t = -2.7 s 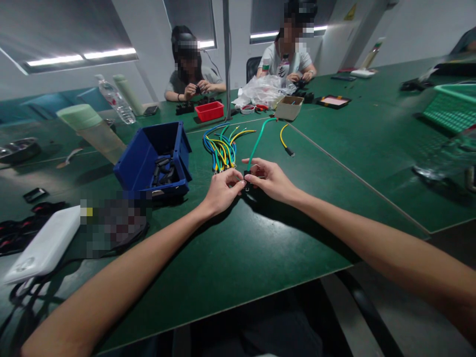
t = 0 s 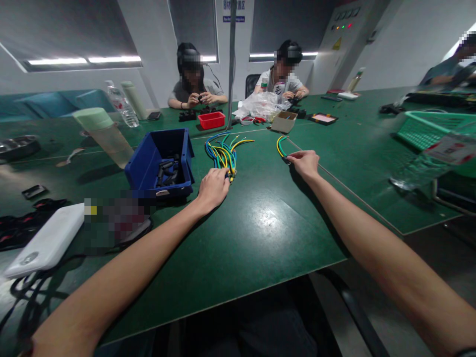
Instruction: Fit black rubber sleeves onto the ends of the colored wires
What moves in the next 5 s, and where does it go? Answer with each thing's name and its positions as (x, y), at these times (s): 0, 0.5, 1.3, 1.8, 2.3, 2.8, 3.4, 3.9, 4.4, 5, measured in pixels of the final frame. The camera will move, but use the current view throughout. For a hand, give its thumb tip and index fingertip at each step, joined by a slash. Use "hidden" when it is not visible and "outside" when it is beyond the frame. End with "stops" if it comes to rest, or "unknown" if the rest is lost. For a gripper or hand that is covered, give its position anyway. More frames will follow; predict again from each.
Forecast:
left hand: (228, 179)/(231, 173) (224, 177)/(229, 174) (226, 175)/(230, 174) (226, 177)/(230, 175) (228, 178)/(230, 175) (229, 178)/(231, 175) (227, 179)/(227, 175) (223, 181)/(227, 180) (221, 179)/(226, 174) (212, 167)/(213, 166)
right hand: (288, 158)/(290, 157) (294, 161)/(289, 156) (294, 158)/(293, 153) (294, 157)/(293, 152) (309, 157)/(313, 154) (311, 159)/(313, 157) (309, 158)/(311, 156) (308, 159)/(309, 156) (308, 157)/(309, 156) (240, 173)/(248, 179)

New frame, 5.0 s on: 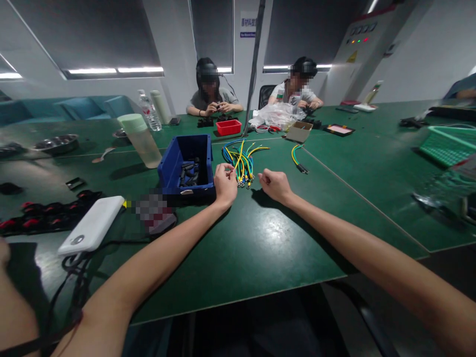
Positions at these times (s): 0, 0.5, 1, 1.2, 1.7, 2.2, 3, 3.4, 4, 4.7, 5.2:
yellow-green wire: (240, 154) (275, 162) (278, 152) (279, 157) (285, 159) (284, 155) (278, 155) (277, 156) (279, 155) stops
black rubber sleeve: hidden hidden hidden hidden hidden hidden hidden hidden (196, 149) (244, 180) (247, 181)
left hand: (233, 171)/(233, 170) (253, 183)/(257, 175) (255, 182)/(259, 177) (256, 182)/(257, 178) (254, 184)/(255, 180) (256, 184)/(256, 181) (209, 120)/(206, 114) (203, 173)/(205, 172) (198, 148)/(196, 147) (247, 177)/(246, 179) (249, 175)/(248, 181)
right hand: (258, 178)/(266, 184) (267, 164)/(266, 171) (257, 172)/(261, 172) (258, 171)/(261, 171) (257, 172)/(261, 171) (256, 173)/(260, 173) (257, 172)/(261, 174) (256, 172)/(261, 174) (258, 170)/(261, 173) stops

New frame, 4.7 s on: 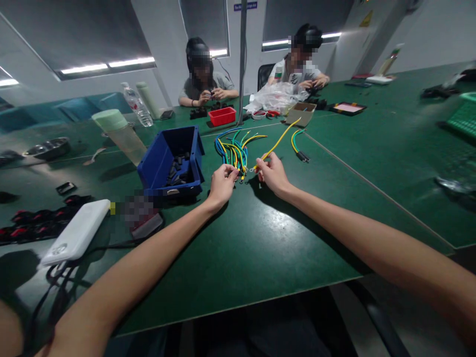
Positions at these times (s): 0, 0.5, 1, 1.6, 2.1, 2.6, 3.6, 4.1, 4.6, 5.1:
yellow-green wire: (277, 143) (276, 144) (280, 147) (281, 149) (282, 148) (280, 151) stops

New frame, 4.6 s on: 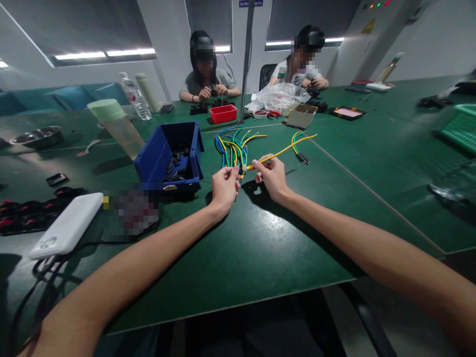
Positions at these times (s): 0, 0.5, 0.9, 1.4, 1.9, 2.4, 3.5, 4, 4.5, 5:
left hand: (238, 166)/(240, 174) (237, 165)/(238, 174) (237, 166)/(239, 172) (238, 168)/(238, 171) (241, 167)/(240, 171) (244, 172)/(243, 170) (241, 174)/(242, 171) (243, 173)/(242, 170) (242, 178)/(246, 169) (242, 177)/(247, 167)
right hand: (252, 161)/(260, 163) (252, 161)/(259, 164) (252, 161)/(260, 163) (251, 161)/(259, 164) (250, 163)/(258, 164) (249, 164)/(256, 165) (243, 172)/(246, 172) (251, 161)/(254, 163) (250, 162)/(255, 163) (254, 158)/(258, 158)

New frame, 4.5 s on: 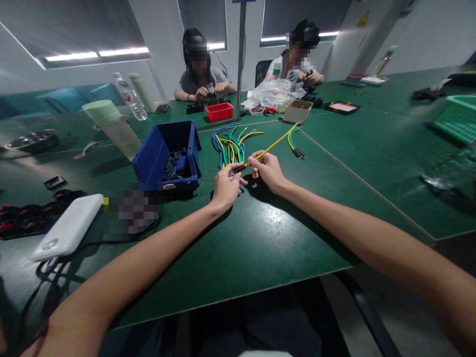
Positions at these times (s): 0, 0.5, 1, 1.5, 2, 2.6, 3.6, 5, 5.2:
yellow-green wire: (272, 146) (272, 146) (272, 146) (273, 145) (283, 146) (274, 144) (271, 143) (266, 141) (265, 136)
left hand: (240, 175)/(243, 165) (239, 174)/(244, 164) (240, 174)/(245, 164) (240, 173)/(244, 164) (243, 172)/(245, 163) (245, 171)/(243, 166) (243, 172)/(244, 169) (243, 176)/(244, 176) (243, 178)/(244, 178)
right hand: (247, 158)/(251, 160) (250, 155)/(255, 155) (248, 158)/(253, 157) (250, 155)/(256, 156) (254, 153)/(259, 158) (242, 162)/(246, 163) (245, 158)/(249, 158) (242, 165)/(243, 162) (243, 167)/(245, 168)

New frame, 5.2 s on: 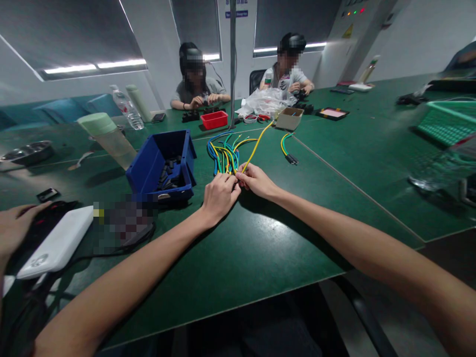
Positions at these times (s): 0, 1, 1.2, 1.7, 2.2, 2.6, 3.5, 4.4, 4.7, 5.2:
yellow-green wire: (257, 144) (257, 141) (259, 141) (259, 143) (269, 141) (248, 130) (265, 140) (258, 141) (252, 141) (251, 141)
left hand: (237, 185)/(237, 186) (236, 180)/(236, 184) (237, 180)/(237, 184) (240, 182)/(241, 182) (236, 179)/(236, 180) (239, 181)/(239, 184) (241, 181)/(243, 177) (238, 180)/(240, 178) stops
right hand: (236, 174)/(238, 175) (240, 176)/(238, 173) (241, 177)/(238, 173) (239, 176)/(239, 176) (240, 177)/(238, 179) (240, 178)/(240, 179) (238, 174)/(239, 173) (240, 176)/(234, 165) (238, 174)/(234, 163) (236, 175)/(240, 158)

